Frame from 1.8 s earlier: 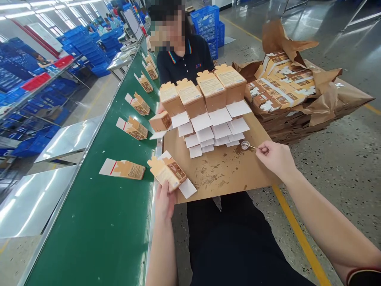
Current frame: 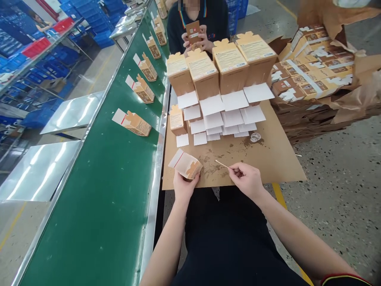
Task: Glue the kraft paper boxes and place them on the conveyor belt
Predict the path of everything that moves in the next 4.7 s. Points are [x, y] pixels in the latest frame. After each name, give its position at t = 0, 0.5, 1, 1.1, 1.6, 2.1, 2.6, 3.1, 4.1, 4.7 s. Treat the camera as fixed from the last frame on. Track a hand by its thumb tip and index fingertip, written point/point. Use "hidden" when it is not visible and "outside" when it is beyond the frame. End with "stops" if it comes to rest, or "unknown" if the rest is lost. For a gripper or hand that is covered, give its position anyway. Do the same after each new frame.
cotton glue swab: [223, 164] [223, 161] [227, 159] [227, 158] [264, 160] [260, 154] [260, 139] [211, 173] [225, 169] [250, 161]
kraft paper box: [187, 164] [156, 166] [126, 167] [120, 167] [145, 83] stops
kraft paper box: hidden hidden [172, 98] [172, 98] [172, 98] [169, 106] [168, 162] [180, 158] [185, 165] [139, 114]
right hand: [229, 169]/[228, 174] [227, 168]/[228, 171] [232, 165]/[231, 170] [234, 163]/[234, 167] [269, 167]/[268, 169] [267, 160]/[266, 164] [264, 144]/[263, 148] [220, 177]/[220, 182] [233, 174]/[232, 179] [256, 166]/[256, 170]

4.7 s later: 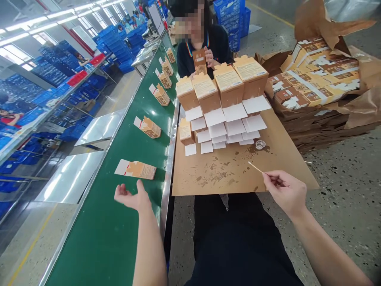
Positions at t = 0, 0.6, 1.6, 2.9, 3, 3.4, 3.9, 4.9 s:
cotton glue swab: [256, 168] [273, 162] [256, 153] [231, 182] [236, 179] [254, 164] [262, 148] [217, 182]
kraft paper box: [186, 132] [190, 145] [182, 171] [196, 176] [171, 176] [146, 170] [161, 118] [161, 118]
kraft paper box: hidden [189, 139] [189, 139] [189, 139] [189, 139] [189, 139] [188, 140] [196, 159]
left hand: [144, 177]/[125, 182] [187, 148]/[184, 151] [191, 180]/[183, 171] [202, 185]/[189, 177] [183, 182]/[170, 178] [156, 177]/[138, 177] [182, 139]/[180, 141] [204, 169]/[190, 161]
right hand: [262, 173]/[262, 178] [278, 168]/[278, 171] [260, 161]/[260, 164] [240, 186]/[239, 192] [244, 184]/[244, 190] [261, 169]/[261, 174] [267, 152]/[269, 157] [225, 185]/[225, 192]

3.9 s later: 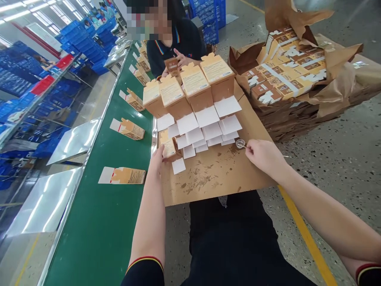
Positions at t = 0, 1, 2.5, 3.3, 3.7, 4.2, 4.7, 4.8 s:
cotton glue swab: [244, 146] [203, 185] [232, 166] [247, 145] [249, 145] [242, 148] [201, 185] [207, 178]
kraft paper box: [168, 146] [175, 169] [128, 120] stops
kraft paper box: hidden [165, 139] [165, 139] [155, 170] [173, 176] [166, 175] stops
left hand: [164, 145]/[163, 147] [188, 175]/[174, 167] [129, 194]/[112, 199] [167, 173]/[163, 166] [191, 184]/[177, 172] [187, 180]/[177, 170] stops
right hand: [248, 149]/[250, 154] [212, 187]/[212, 194] [237, 171]/[238, 175] [252, 149]/[252, 152] [253, 148]/[253, 151] [246, 156]/[245, 160] [209, 187]/[208, 194] [214, 182]/[213, 188]

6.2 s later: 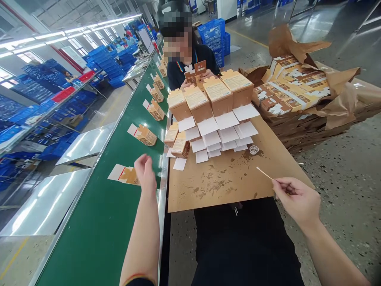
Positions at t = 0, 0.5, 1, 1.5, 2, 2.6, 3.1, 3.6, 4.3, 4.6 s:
cotton glue swab: [264, 173] [264, 170] [261, 149] [258, 151] [232, 178] [234, 178] [250, 180] [245, 173] [281, 177] [277, 179]
kraft paper box: [171, 133] [177, 146] [183, 160] [190, 177] [193, 172] [202, 178] [164, 179] [137, 178] [136, 163] [136, 163]
right hand: [271, 179]/[273, 185] [270, 175]/[269, 182] [269, 156]/[268, 159] [262, 153]/[265, 158] [242, 182]/[242, 186] [241, 184]/[240, 189] [252, 185]/[252, 190] [251, 178]/[252, 181] [287, 186]/[290, 188] [286, 188]/[287, 190]

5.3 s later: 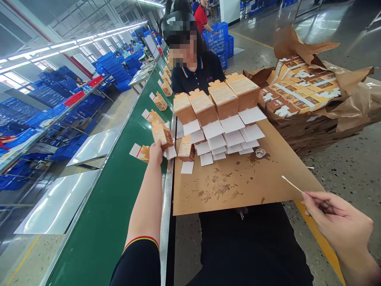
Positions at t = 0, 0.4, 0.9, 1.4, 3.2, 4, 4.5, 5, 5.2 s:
cotton glue swab: [292, 184] [281, 164] [266, 155] [226, 199] [280, 182] [287, 182] [267, 155] [226, 198] [220, 206]
kraft paper box: [162, 133] [169, 181] [195, 182] [196, 177] [159, 152] stops
kraft paper box: [176, 148] [176, 148] [176, 148] [176, 148] [176, 148] [161, 154] [192, 190] [188, 186] [190, 185]
left hand: [164, 136]/[161, 139] [172, 191]/[169, 175] [198, 192]/[192, 181] [200, 183]/[192, 177] [156, 162]/[152, 159] [162, 152]/[158, 153] [202, 198]/[191, 187] [198, 190]/[187, 182] [200, 190]/[187, 183]
right hand: [300, 196]/[303, 197] [290, 171]/[291, 177] [273, 156]/[274, 161] [233, 202]/[233, 210] [289, 190]/[290, 194] [289, 189]/[295, 194] [273, 159]/[272, 162] [237, 202]/[237, 209] [229, 208]/[229, 217]

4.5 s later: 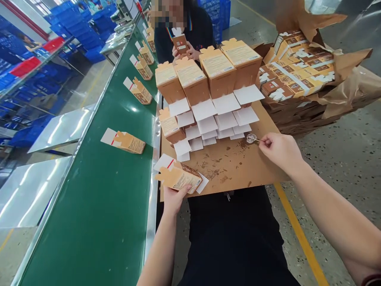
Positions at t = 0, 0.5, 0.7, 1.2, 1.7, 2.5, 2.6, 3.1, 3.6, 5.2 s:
cotton glue swab: [257, 140] [215, 183] [209, 190] [223, 177] [232, 175] [262, 144] [262, 142] [256, 139] [208, 188] [234, 166]
kraft paper box: [180, 176] [176, 173] [178, 172] [191, 179] [126, 191] [98, 178] stops
kraft paper box: hidden hidden hidden [160, 115] [160, 115] [160, 115] [162, 115] [152, 152] [174, 170] hidden
left hand: [191, 184]/[180, 173] [187, 176]/[175, 169] [189, 176]/[175, 169] [203, 183]/[182, 176] [149, 183]/[123, 185] [143, 111]/[150, 117] [154, 110]/[157, 116] [152, 163]/[155, 151] [186, 180]/[174, 172] unknown
right hand: [262, 144]/[261, 147] [225, 186]/[225, 192] [217, 192]/[217, 199] [231, 182]/[231, 187] [240, 180]/[239, 186] [267, 148]/[269, 153] [268, 147]/[270, 151] [260, 140]/[263, 144] [217, 189]/[218, 197] [239, 171]/[239, 175]

